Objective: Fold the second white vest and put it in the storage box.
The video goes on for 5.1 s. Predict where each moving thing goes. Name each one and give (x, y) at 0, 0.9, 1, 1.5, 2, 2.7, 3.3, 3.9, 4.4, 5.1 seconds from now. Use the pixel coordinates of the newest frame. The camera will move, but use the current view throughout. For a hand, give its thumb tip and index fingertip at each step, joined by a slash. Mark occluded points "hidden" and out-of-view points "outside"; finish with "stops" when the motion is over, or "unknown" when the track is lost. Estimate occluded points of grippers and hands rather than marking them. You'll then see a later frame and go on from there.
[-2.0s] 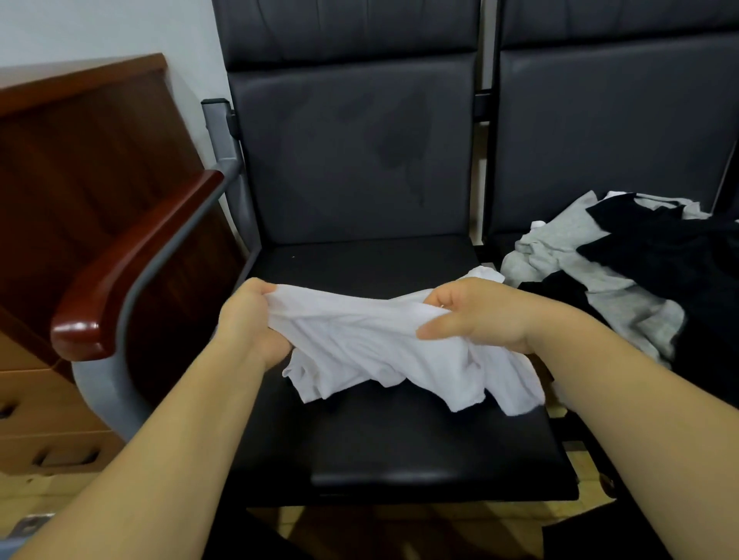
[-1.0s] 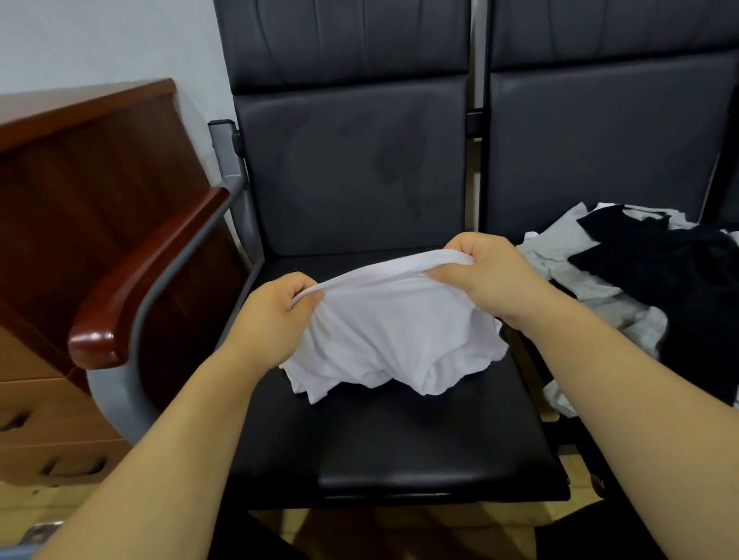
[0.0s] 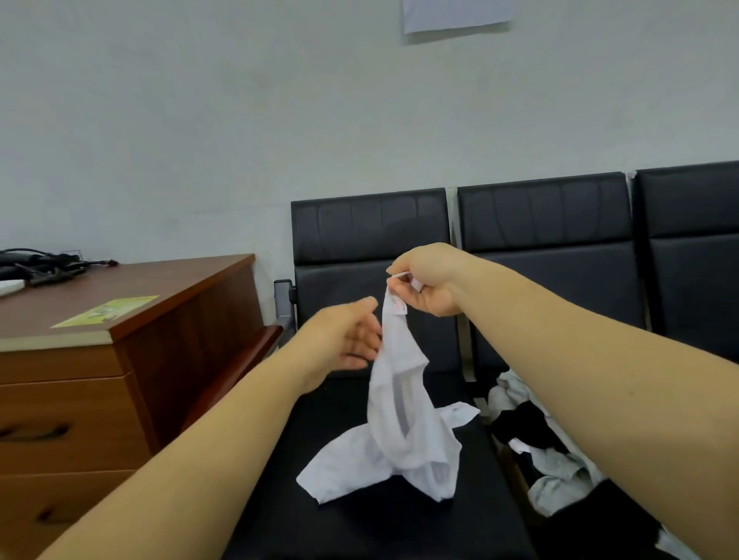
white vest: (402, 421) (385, 393) (384, 397) (379, 383) (387, 366) (411, 344) (414, 357) (404, 337) (362, 343) (360, 332)
left hand: (377, 306)/(382, 332) (315, 316)/(318, 317) (310, 323)/(307, 322) (308, 300)/(308, 298) (308, 252)/(325, 250) (350, 247)/(362, 249) (368, 291)/(362, 285) (350, 300)/(339, 297) (338, 259)/(341, 255) (306, 279)/(297, 282)
right hand: (391, 273)/(388, 277) (427, 292)/(429, 294) (427, 283)/(434, 293) (429, 255)/(424, 255) (426, 324)/(419, 308) (409, 235)/(406, 231) (428, 238)/(427, 237) (430, 261)/(423, 251) (424, 278)/(411, 267) (399, 269)/(406, 265)

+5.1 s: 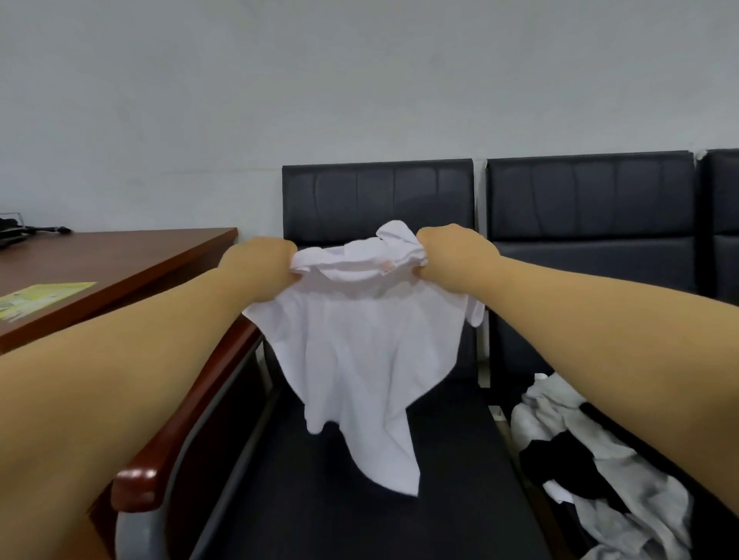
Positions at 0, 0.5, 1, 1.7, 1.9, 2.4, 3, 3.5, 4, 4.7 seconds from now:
white vest: (367, 346) (380, 401) (394, 439) outside outside (413, 546) outside (417, 557) (411, 549) outside
left hand: (297, 270)/(284, 273) (358, 451)/(349, 448) (356, 501)/(363, 493) outside outside outside outside outside outside outside
right hand: (422, 264)/(433, 259) (431, 445)/(434, 433) (447, 528)/(434, 509) outside outside outside outside outside outside/(408, 549) outside/(406, 544)

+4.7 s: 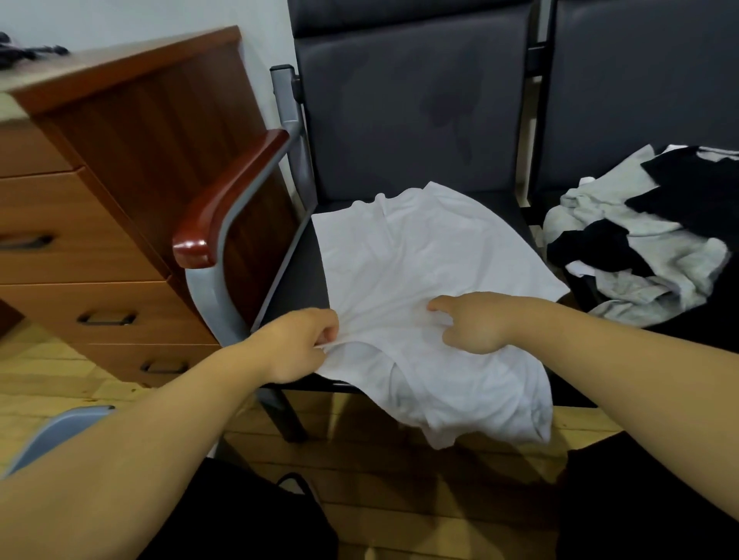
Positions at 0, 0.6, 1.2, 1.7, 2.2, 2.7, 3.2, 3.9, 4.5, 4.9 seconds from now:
white vest: (421, 300) (415, 301) (421, 306) (425, 297) (420, 289) (422, 283) (433, 283) (430, 305) stops
left hand: (314, 356)/(324, 346) (358, 312)/(352, 320) (353, 235)/(335, 238) (363, 225)/(333, 214) (317, 210)/(331, 199) (340, 209)/(341, 200) (388, 215)/(369, 204) (393, 243)/(380, 233) (404, 424)/(396, 437) (428, 443)/(386, 429)
right hand: (447, 330)/(428, 301) (429, 352)/(429, 356) (424, 223)/(427, 211) (447, 211)/(468, 199) (444, 210)/(467, 197) (485, 188)/(507, 185) (503, 185)/(507, 181) (469, 232)/(469, 227) (486, 461)/(495, 449) (481, 458)/(487, 437)

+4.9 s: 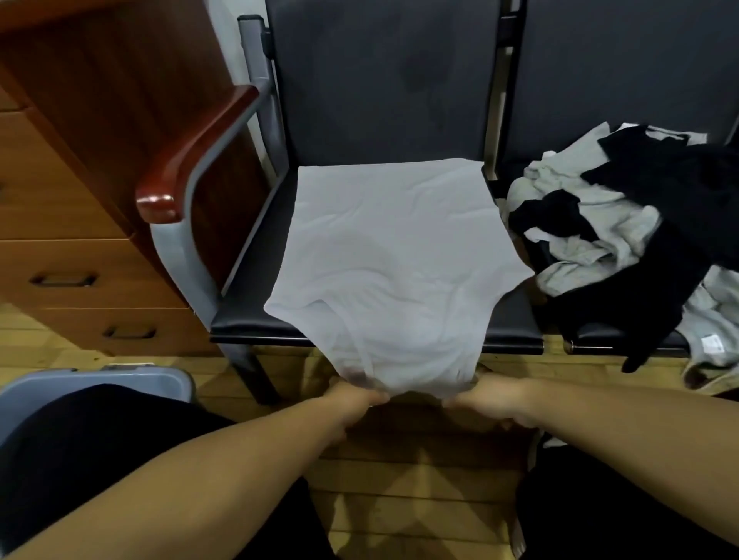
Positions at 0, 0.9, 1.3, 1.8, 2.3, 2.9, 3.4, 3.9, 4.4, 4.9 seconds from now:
white vest: (395, 271) (400, 265) (393, 235) (398, 216) (398, 216) (394, 221) (388, 236) (390, 231) stops
left hand: (393, 392)/(356, 383) (344, 317)/(348, 317) (341, 238)/(349, 237) (350, 175)/(352, 179) (363, 282)/(374, 265) (290, 276)/(305, 275) (278, 237)/(286, 243) (298, 218)/(305, 211) (357, 243)/(353, 222) (310, 261)/(330, 244)
right hand: (441, 402)/(447, 386) (452, 314)/(428, 324) (446, 248)/(420, 255) (460, 181)/(449, 192) (446, 290)/(429, 273) (485, 266)/(478, 271) (495, 231)/(493, 239) (478, 211)/(462, 218) (441, 230)/(435, 215) (482, 257)/(469, 248)

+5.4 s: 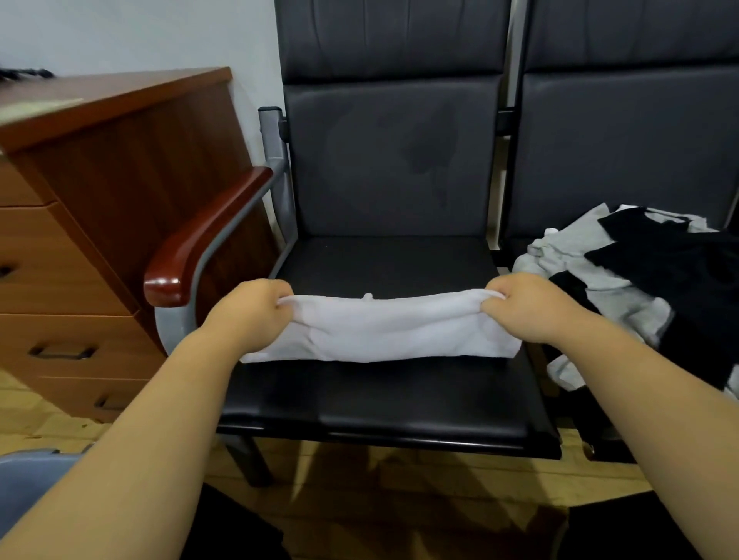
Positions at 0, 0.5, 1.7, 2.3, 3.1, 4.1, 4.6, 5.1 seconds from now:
white vest: (387, 328) (388, 312) (395, 338) (395, 323) (389, 267) (402, 332) (408, 339) (409, 334)
left hand: (279, 305)/(286, 314) (299, 273)/(297, 263) (360, 310)/(345, 301) (358, 277)/(352, 261) (345, 223)/(352, 220) (350, 343)/(356, 351) (367, 325)/(369, 329) (388, 319)/(376, 326)
right hand: (490, 300)/(507, 312) (472, 271)/(470, 270) (424, 319)/(430, 329) (403, 292)/(411, 276) (413, 240)/(411, 228) (415, 375)/(419, 364) (420, 307)/(443, 303) (435, 292)/(438, 286)

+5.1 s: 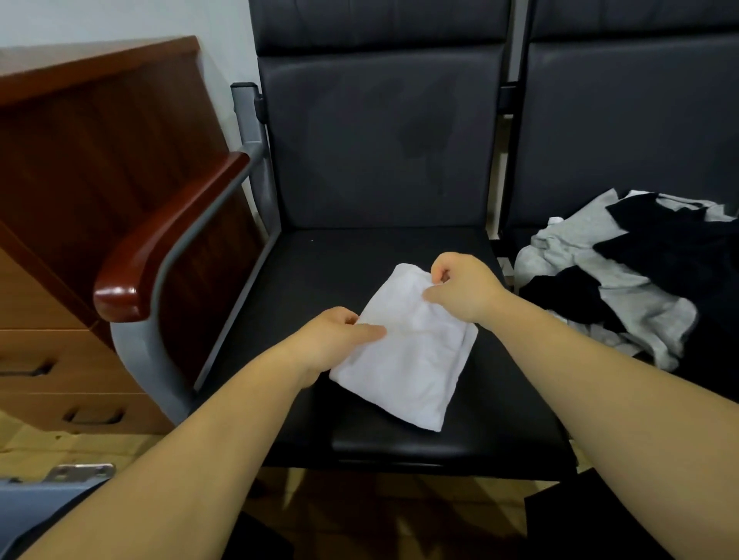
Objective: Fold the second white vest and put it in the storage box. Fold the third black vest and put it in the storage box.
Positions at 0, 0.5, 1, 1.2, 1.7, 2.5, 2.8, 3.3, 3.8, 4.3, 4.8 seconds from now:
white vest: (406, 346) (408, 371) (380, 366) (328, 354) outside outside outside outside hidden hidden hidden
black vest: (687, 256) (687, 256) (687, 256) (687, 256) (687, 256) (687, 256) (687, 256) (687, 256) (687, 256) (687, 256) (701, 290)
left hand: (382, 328)/(369, 334) (371, 350)/(354, 353) (342, 334)/(329, 342) (295, 293)/(283, 302) outside outside outside (42, 539)/(19, 499) (377, 354)/(361, 300) (620, 293)/(606, 262) (670, 268)/(657, 269)
right hand: (434, 295)/(438, 287) (447, 328)/(443, 318) (416, 318)/(417, 317) (365, 293)/(366, 289) outside/(21, 338) outside outside/(110, 543) (34, 558)/(40, 490) (418, 377)/(416, 323) (684, 292)/(686, 262) (725, 292)/outside

